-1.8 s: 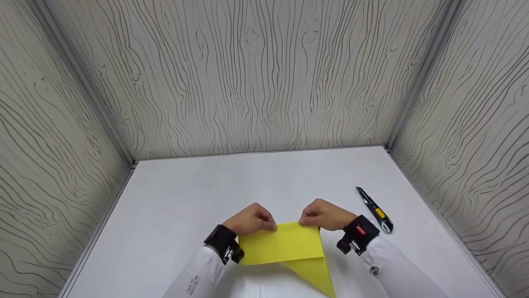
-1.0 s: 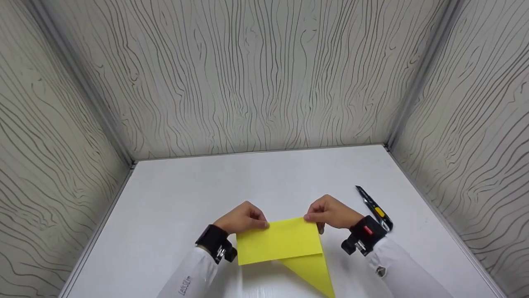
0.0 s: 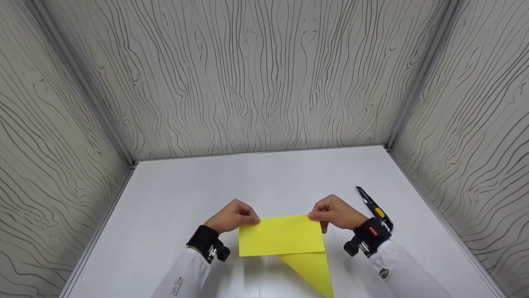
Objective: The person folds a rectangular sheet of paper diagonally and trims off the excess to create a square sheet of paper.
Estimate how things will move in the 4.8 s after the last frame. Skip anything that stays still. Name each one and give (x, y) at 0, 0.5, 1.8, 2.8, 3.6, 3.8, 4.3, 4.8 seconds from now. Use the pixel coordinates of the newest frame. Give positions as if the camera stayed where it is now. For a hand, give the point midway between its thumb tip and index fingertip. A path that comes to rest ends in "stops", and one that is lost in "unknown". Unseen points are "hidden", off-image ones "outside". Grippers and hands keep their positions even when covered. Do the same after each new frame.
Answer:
yellow sheet of paper: (288, 241) (288, 239) (290, 228) stops
left hand: (265, 229) (260, 227) (259, 209) (296, 265) (293, 268) (293, 268) (294, 267) (296, 264)
right hand: (315, 227) (317, 226) (319, 225) (319, 231) (323, 239) (324, 239) (330, 233) (357, 212)

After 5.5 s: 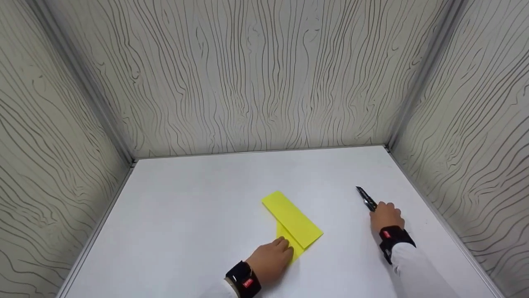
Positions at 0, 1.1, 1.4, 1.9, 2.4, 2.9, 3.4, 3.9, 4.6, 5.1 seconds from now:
yellow sheet of paper: (290, 225) (284, 221) (281, 221) (276, 219) (276, 219) (279, 223) (277, 223) (271, 225) stops
black and yellow utility knife: (374, 207) (359, 207) (348, 217) (330, 233) (324, 242) (327, 235) (327, 238) (322, 241) stops
right hand: (381, 219) (365, 221) (352, 230) (334, 246) (329, 252) (332, 247) (333, 249) (327, 252) stops

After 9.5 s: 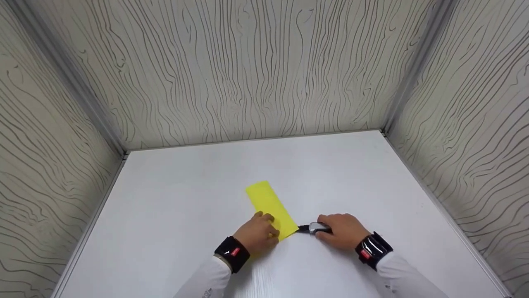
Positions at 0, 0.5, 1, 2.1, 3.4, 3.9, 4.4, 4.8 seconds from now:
left hand: (284, 246) (283, 241) (283, 233) (283, 233) (282, 235) stops

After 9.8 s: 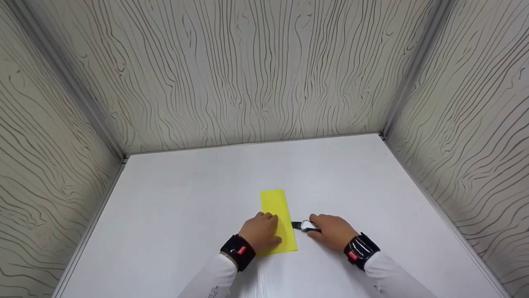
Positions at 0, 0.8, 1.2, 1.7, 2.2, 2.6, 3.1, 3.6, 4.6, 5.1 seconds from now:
black and yellow utility knife: (310, 227) (311, 225) (310, 223) (309, 222) (309, 220) (307, 219) (307, 217) (307, 216) (308, 224) (307, 221)
right hand: (316, 237) (317, 235) (316, 234) stops

